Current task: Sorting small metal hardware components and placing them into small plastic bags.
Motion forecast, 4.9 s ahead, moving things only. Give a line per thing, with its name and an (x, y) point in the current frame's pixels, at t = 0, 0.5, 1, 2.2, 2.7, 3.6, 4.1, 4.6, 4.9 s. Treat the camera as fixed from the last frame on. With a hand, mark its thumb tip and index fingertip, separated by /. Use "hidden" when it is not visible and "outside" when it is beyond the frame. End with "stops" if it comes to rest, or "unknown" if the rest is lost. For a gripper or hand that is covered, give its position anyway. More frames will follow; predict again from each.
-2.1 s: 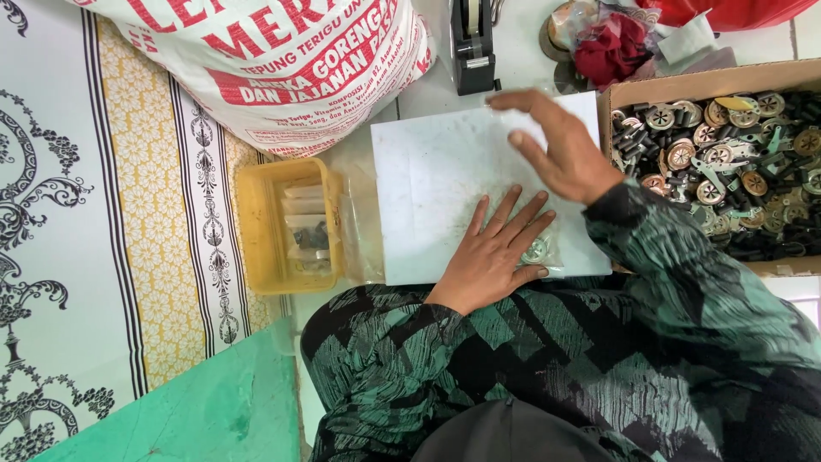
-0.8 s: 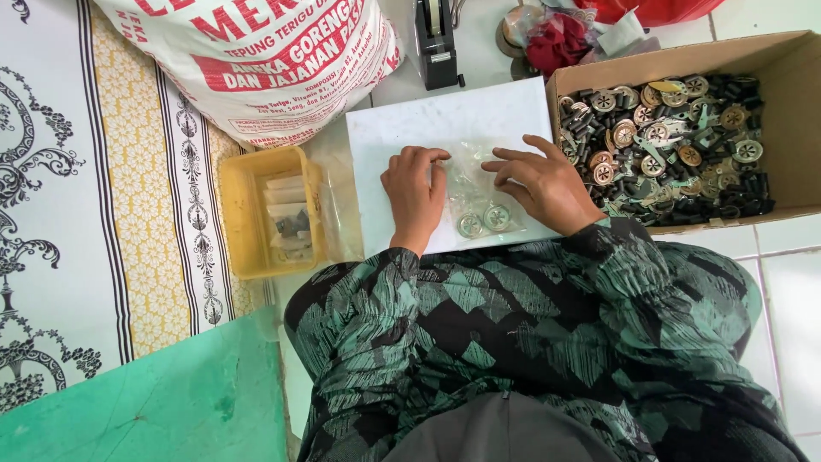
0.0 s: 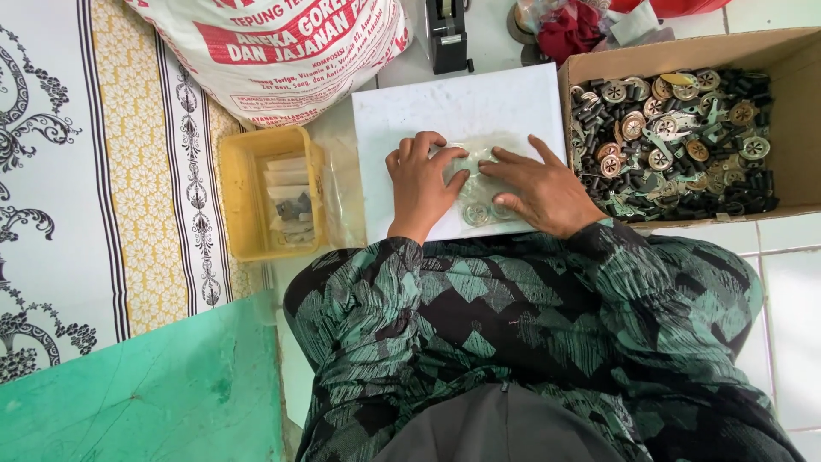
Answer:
left hand: (464, 173)/(461, 158) (471, 194)/(460, 155) (464, 173)/(462, 153) (471, 182)/(472, 161) (455, 169)/(470, 165) (478, 183)/(484, 182) (484, 195)/(484, 180) stops
right hand: (488, 200)/(484, 173) (503, 163)/(501, 134) (507, 162)/(506, 153) (507, 170)/(509, 160) (510, 160)/(510, 161) (531, 167)/(515, 169) (483, 39)/(485, 35) (448, 28)/(457, 40) (449, 15)/(467, 29)

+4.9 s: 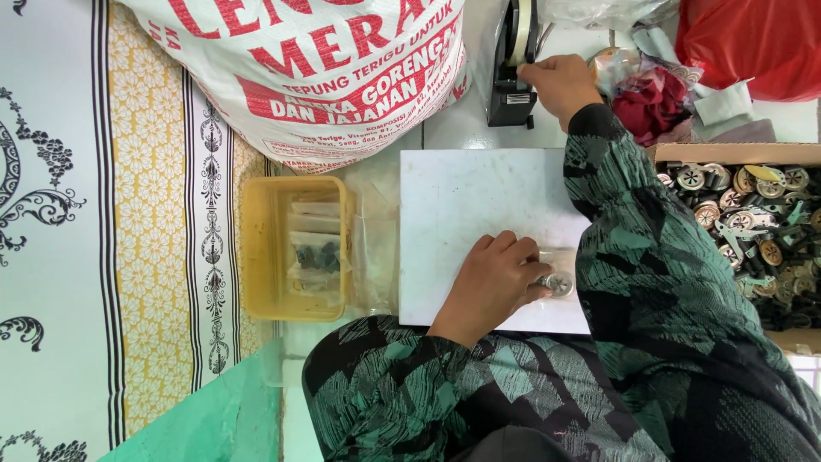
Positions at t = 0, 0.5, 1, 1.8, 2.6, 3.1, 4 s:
piece of clear tape: (516, 71) (519, 99) (517, 114) (569, 266) (551, 272) hidden hidden
left hand: (543, 293)/(543, 272) (543, 295)/(545, 273) (544, 295)/(543, 273) (540, 288)/(535, 271) (533, 287)/(530, 276) (532, 286)/(531, 276) (525, 286)/(523, 283)
right hand: (522, 67)/(542, 88) (522, 99)/(544, 125) (518, 110)/(527, 125) (580, 264)/(580, 259) (558, 274)/(569, 267) (572, 284)/(558, 270) (528, 308)/(548, 265)

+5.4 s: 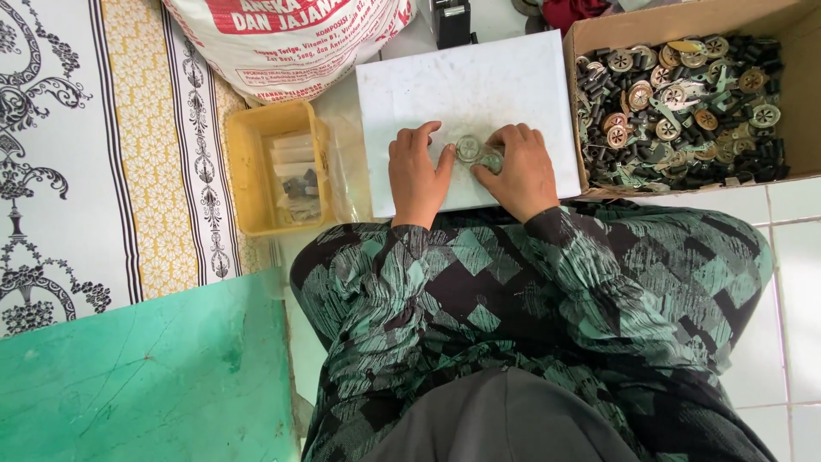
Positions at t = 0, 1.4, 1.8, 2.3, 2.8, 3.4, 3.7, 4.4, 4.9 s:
small clear plastic bag of metal wheels: (476, 153) (470, 217) (425, 222) (400, 245) (387, 239) (285, 191) (258, 180) (304, 197) (292, 188)
left hand: (448, 146)/(436, 126) (460, 224)/(439, 187) (420, 247)/(386, 205) (390, 263)/(376, 247) (385, 250)/(357, 218) (253, 200)/(234, 183) (235, 184)/(219, 165) (299, 208)/(292, 185) (278, 182)/(281, 175)
right hand: (474, 170)/(493, 144) (499, 201)/(491, 201) (453, 211)/(446, 212) (409, 243)/(399, 234) (406, 240)/(402, 225) (304, 182)/(306, 171) (272, 165)/(264, 158) (296, 160)/(282, 158) (336, 149)/(303, 139)

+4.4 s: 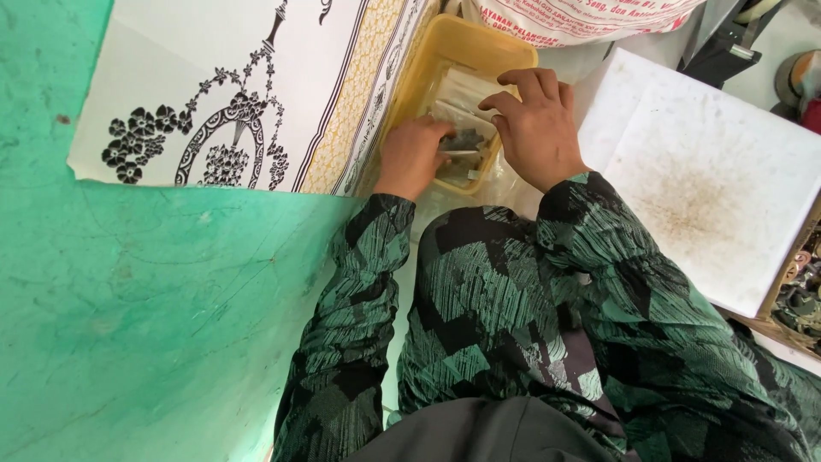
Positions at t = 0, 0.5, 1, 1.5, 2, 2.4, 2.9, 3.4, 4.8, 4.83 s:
left hand: (444, 160)/(453, 132) (463, 126)/(467, 120) (482, 170)/(470, 169) (482, 173)/(479, 172) (485, 171)/(482, 173) (495, 175)/(484, 174) (492, 182)/(482, 173) stops
right hand: (499, 115)/(486, 104) (562, 135)/(546, 105) (492, 157)/(491, 145) (492, 154)/(502, 154) (515, 114)/(522, 122) (510, 141)/(514, 144) (551, 83)/(553, 91) (526, 91)/(532, 106) (534, 88)/(544, 85) (534, 88)/(543, 85)

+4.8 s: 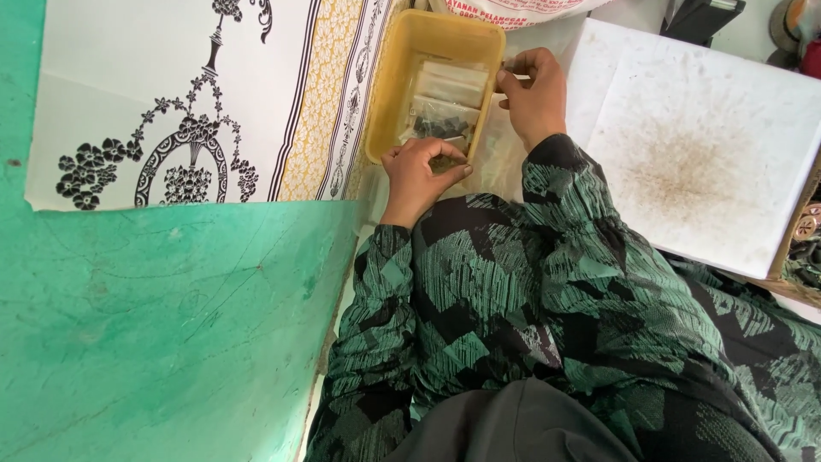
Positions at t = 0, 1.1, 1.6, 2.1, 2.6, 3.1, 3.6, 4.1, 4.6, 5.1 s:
tiny dark hardware piece: hidden (483, 82) (583, 150) (667, 278) (655, 286) (649, 270) (652, 278) (676, 273) (669, 286) (684, 303)
left hand: (473, 170)/(462, 162) (473, 166)/(463, 161) (469, 153)/(461, 137) (680, 298)/(670, 263) (652, 281)/(653, 271) (635, 262)/(639, 253) (637, 265)/(638, 260) (647, 273)/(668, 259) (667, 292)/(683, 277) (693, 309)/(692, 308)
right hand: (505, 72)/(513, 68) (494, 86)/(489, 81) (587, 147)/(594, 131) (674, 273)/(678, 267) (664, 293)/(666, 286) (657, 284)/(668, 273) (653, 304)/(672, 286) (687, 269)/(693, 266) (660, 289)/(645, 293) (669, 288)/(657, 298)

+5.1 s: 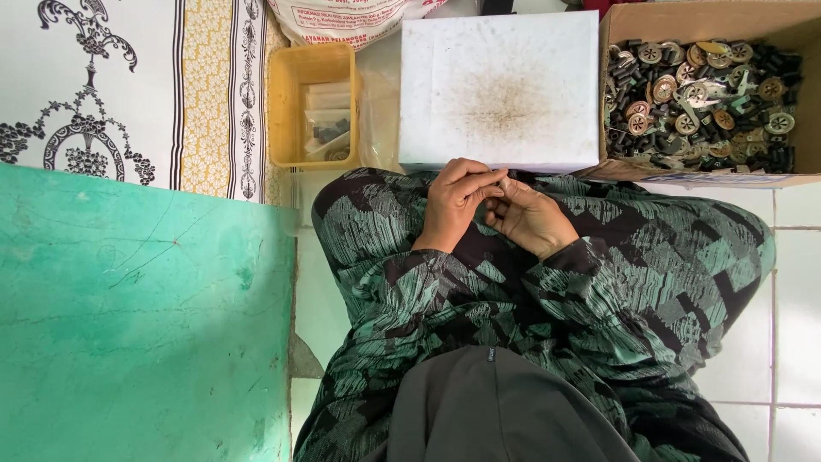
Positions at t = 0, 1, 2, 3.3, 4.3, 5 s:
left hand: (488, 169)/(495, 173) (478, 166)/(486, 166) (484, 166)/(496, 165) (509, 183)/(506, 166) (501, 175)/(504, 170) (492, 177)/(498, 177)
right hand: (503, 178)/(499, 189) (510, 165)/(504, 167) (497, 180)/(522, 161) (519, 169)/(516, 173) (516, 171)/(506, 178) (506, 177)/(495, 179)

